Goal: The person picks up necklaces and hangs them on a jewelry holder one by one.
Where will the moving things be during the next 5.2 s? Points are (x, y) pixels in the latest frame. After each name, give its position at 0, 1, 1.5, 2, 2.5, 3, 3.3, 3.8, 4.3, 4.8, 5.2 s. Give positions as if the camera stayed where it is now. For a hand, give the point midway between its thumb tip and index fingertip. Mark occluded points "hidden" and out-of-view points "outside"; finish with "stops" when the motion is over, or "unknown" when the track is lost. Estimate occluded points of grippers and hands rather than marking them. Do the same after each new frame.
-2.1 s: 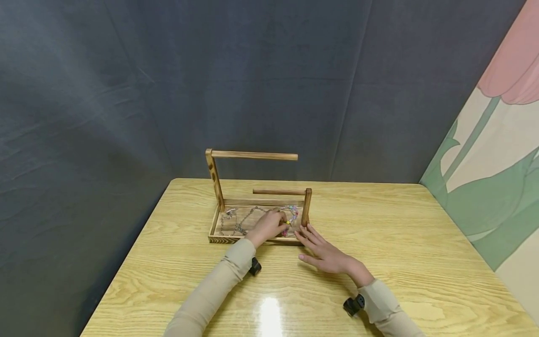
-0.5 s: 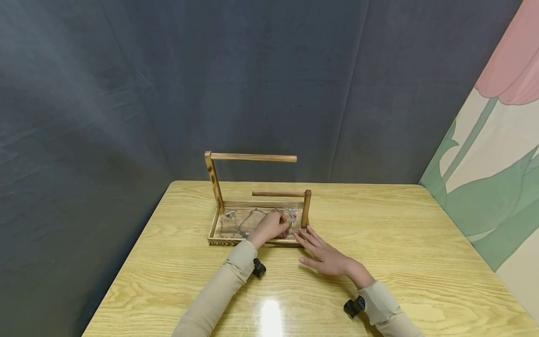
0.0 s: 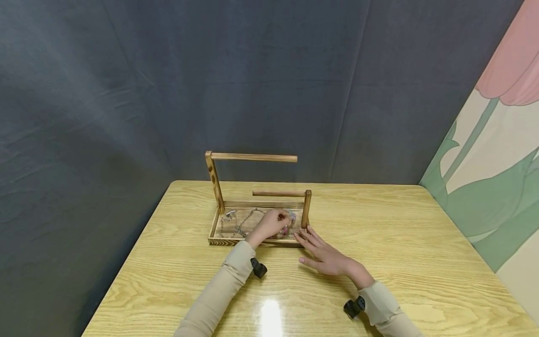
colorful beaded necklace: (291, 221) (291, 223) (291, 223) (290, 221) (290, 220) (290, 218) (290, 216) (288, 212) (285, 207) (282, 203) (279, 200)
left hand: (297, 218) (299, 216) (299, 216) (299, 216) (298, 215) (297, 211) (297, 209) (295, 205) (292, 199) (288, 194) (283, 191)

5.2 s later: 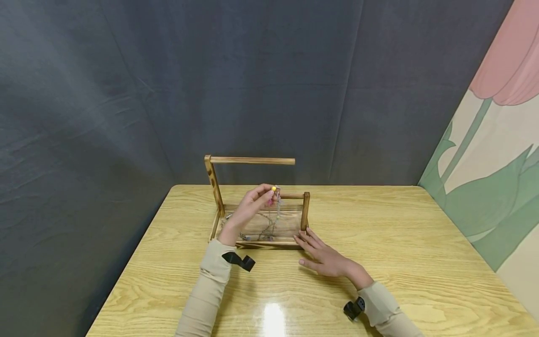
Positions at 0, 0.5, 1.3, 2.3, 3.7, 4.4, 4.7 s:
colorful beaded necklace: (277, 202) (273, 199) (265, 195) (256, 191) (248, 185) (249, 182) (250, 180)
left hand: (281, 193) (277, 189) (269, 183) (258, 178) (250, 169) (251, 165) (252, 164)

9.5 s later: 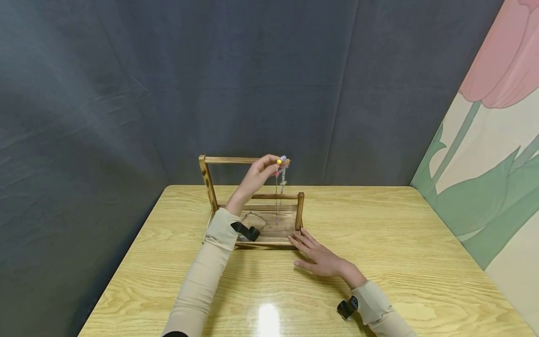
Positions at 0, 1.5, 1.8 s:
left hand: (287, 164) (298, 159) (299, 157)

